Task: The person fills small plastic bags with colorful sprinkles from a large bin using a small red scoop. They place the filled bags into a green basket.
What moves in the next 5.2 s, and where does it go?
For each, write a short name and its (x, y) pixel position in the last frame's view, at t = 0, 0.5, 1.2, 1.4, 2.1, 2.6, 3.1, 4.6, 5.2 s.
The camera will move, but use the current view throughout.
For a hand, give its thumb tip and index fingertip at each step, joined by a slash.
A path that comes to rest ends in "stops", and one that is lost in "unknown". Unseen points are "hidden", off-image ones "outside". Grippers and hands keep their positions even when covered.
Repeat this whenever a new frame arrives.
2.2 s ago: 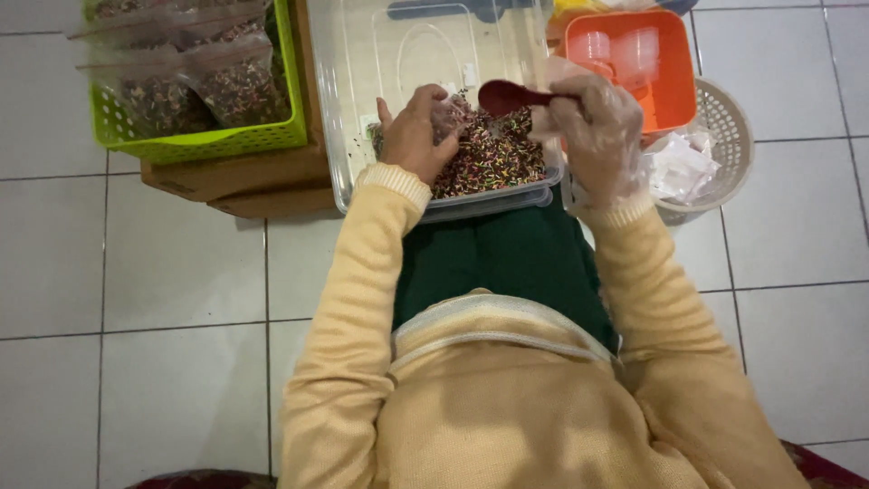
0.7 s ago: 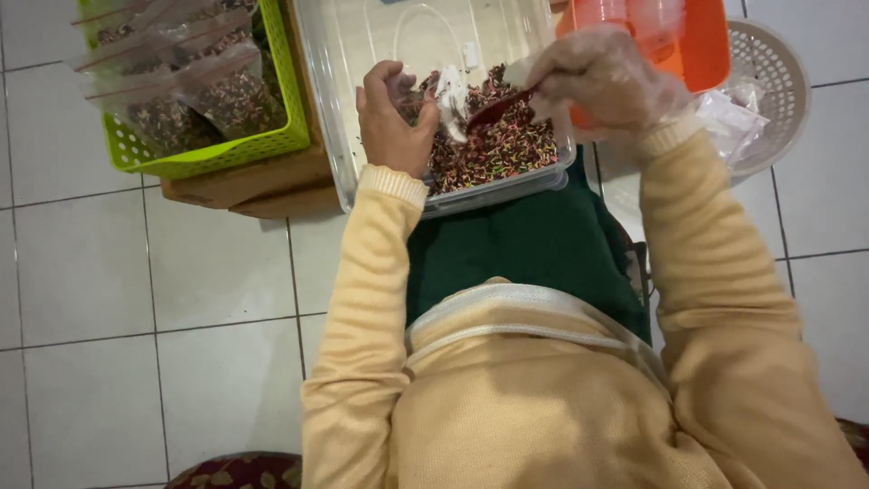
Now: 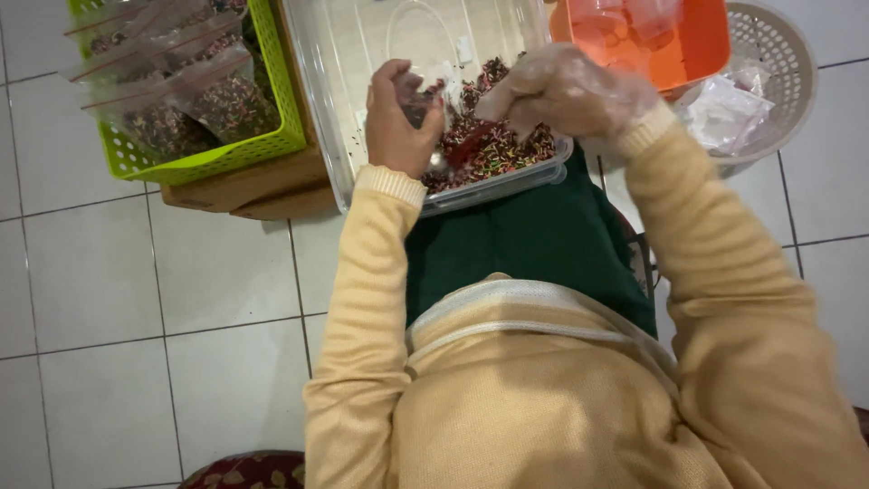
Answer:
small dark red scoop: (470, 144) (520, 97) (523, 106) (522, 105) (480, 111) (516, 117) (479, 111) (509, 115) (507, 103)
small clear plastic bag of sprinkles: (420, 106) (437, 125) (437, 128) (437, 129) (432, 132) (436, 130) (434, 130) (436, 129) (434, 121)
left hand: (437, 109)/(411, 66) (466, 142)/(449, 89) (465, 145)/(450, 95) (467, 145)/(450, 94) (466, 147)/(452, 96) (469, 151)/(453, 96) (466, 148)/(451, 93) (468, 150)/(453, 95) (471, 133)/(452, 85)
right hand: (511, 99)/(498, 110) (558, 65)/(582, 78) (585, 73)/(571, 92) (580, 82)/(567, 102) (545, 91)/(531, 106) (577, 92)/(572, 118) (539, 95)/(539, 117) (564, 94)/(555, 111) (571, 89)/(562, 105)

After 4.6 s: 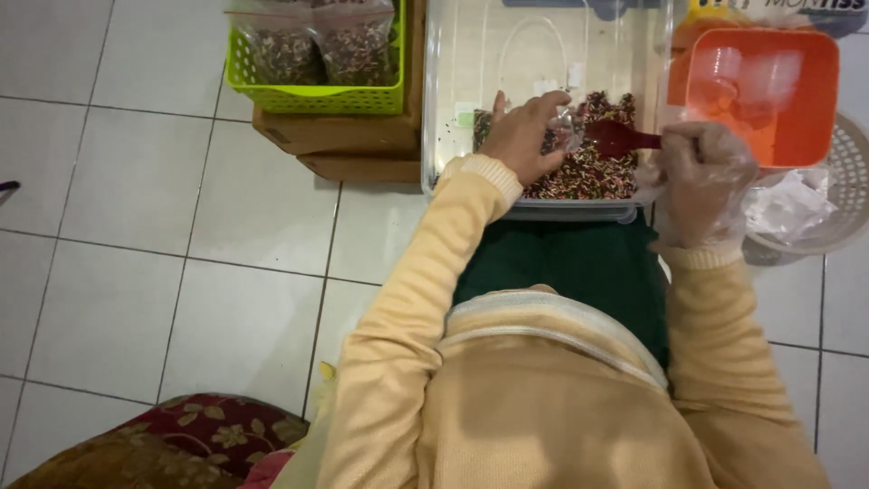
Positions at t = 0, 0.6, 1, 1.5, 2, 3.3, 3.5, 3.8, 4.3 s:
small dark red scoop: (619, 137) (626, 124) (621, 122) (617, 124) (622, 115) (629, 134) (627, 128) (642, 120) (637, 124)
small clear plastic bag of sprinkles: (542, 130) (542, 123) (544, 113) (538, 122) (538, 122) (538, 122) (538, 122) (538, 122) (546, 123)
left hand: (563, 160)/(568, 104) (572, 145)/(570, 95) (570, 146)/(573, 90) (540, 126)/(530, 60) (565, 137)/(551, 67) (565, 131)/(576, 73) outside (545, 97)/(534, 51) (559, 128)/(585, 109)
right hand: (682, 131)/(667, 145) (695, 127)/(682, 139) (687, 121)/(678, 141) (677, 114)/(664, 134) (677, 120)/(671, 121) (693, 128)/(680, 139) (690, 129)/(678, 129) (702, 126)/(690, 123) (713, 117)/(701, 125)

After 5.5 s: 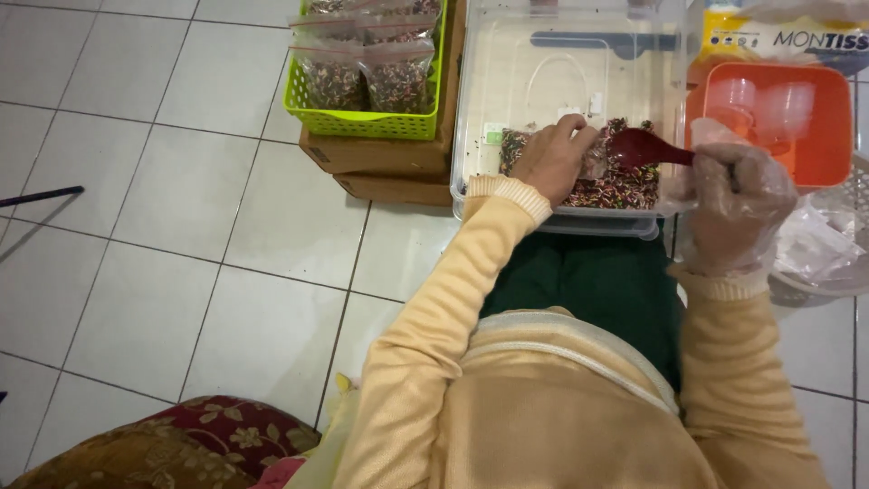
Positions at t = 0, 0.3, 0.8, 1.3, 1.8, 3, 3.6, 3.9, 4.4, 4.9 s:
small dark red scoop: (644, 149) (639, 165) (632, 151) (642, 168) (638, 163) (640, 157) (639, 155) (642, 154) (632, 149) (639, 156)
left hand: (584, 155)/(592, 134) (587, 159)/(590, 139) (593, 163)/(588, 140) (573, 148)/(592, 122) (281, 52)/(274, 45) (321, 62)/(318, 62) (343, 52)/(342, 52) (380, 63)/(370, 51) (383, 61)/(376, 56) (425, 52)/(420, 56)
right hand: (716, 149)/(708, 163) (703, 157)/(690, 178) (700, 147)/(690, 160) (705, 157)/(695, 172) (704, 157)/(692, 163) (700, 154)/(695, 160) (697, 201)/(688, 161) (703, 150)/(696, 156) (667, 186)/(680, 164) (698, 157)/(684, 160)

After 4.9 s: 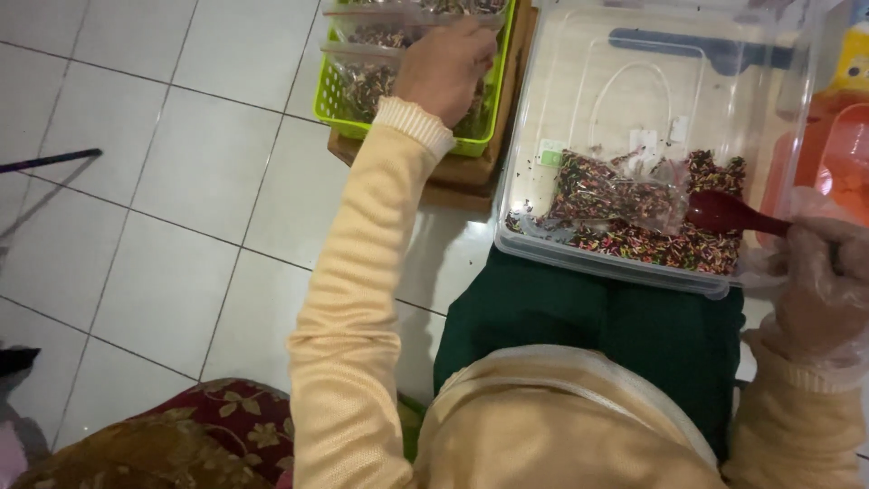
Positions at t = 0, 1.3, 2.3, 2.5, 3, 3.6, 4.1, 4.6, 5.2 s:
small dark red scoop: (728, 215) (726, 218) (741, 195) (739, 202) (752, 190) (741, 201) (729, 184) (736, 194) (727, 223)
left hand: (485, 59)/(479, 64) (453, 30)/(451, 0) (640, 243)/(667, 183) (641, 242)/(660, 182) (641, 239)/(651, 176) (638, 240)/(650, 181) stops
right hand: (806, 233)/(787, 232) (764, 308)/(784, 238) (782, 204)/(785, 197) (795, 203)/(798, 195) (806, 208)/(812, 201) (813, 209)/(815, 203) (781, 195)/(779, 190) (802, 213)/(807, 201) (795, 229)/(795, 225)

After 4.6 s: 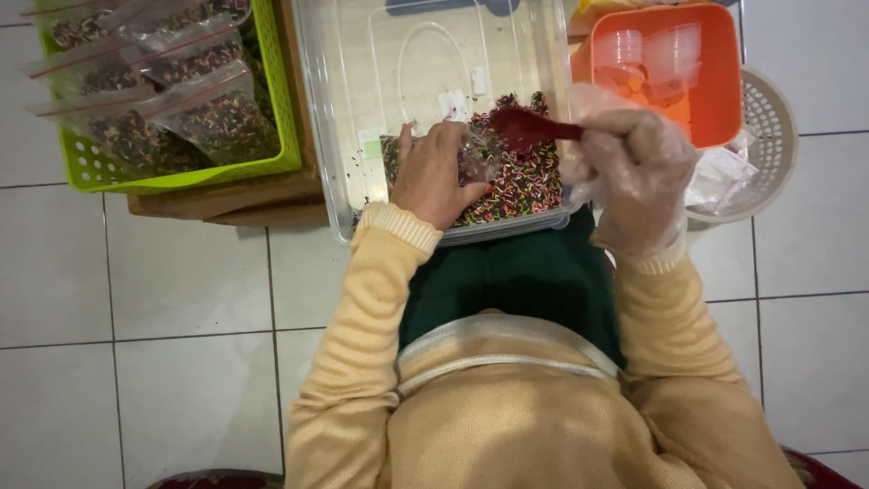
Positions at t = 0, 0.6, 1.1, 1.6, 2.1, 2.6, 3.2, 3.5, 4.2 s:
small dark red scoop: (527, 128) (541, 155) (552, 147) (558, 153) (549, 158) (536, 158) (543, 163) (533, 165) (554, 164)
right hand: (581, 128)/(582, 116) (593, 141)/(592, 138) (605, 150)/(604, 167) (623, 143)/(615, 149) (604, 152)/(590, 163) (596, 153)/(590, 169) (608, 144)/(594, 167) (595, 159)/(588, 177) (622, 143)/(606, 161)

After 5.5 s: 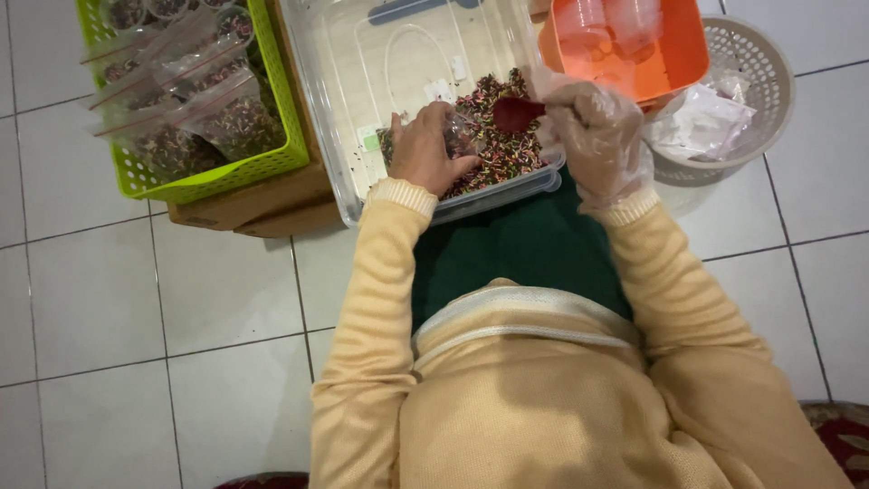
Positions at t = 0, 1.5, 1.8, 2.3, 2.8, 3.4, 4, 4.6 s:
small dark red scoop: (516, 114) (496, 117) (515, 125) (511, 111) (512, 117) (498, 109) (515, 118) (511, 123)
right hand: (564, 98)/(556, 114) (549, 84)/(545, 105) (557, 104)/(553, 98) (575, 77)/(560, 96) (561, 96)/(553, 110) (557, 87)/(554, 106) (563, 89)/(559, 104) (557, 103)/(548, 116)

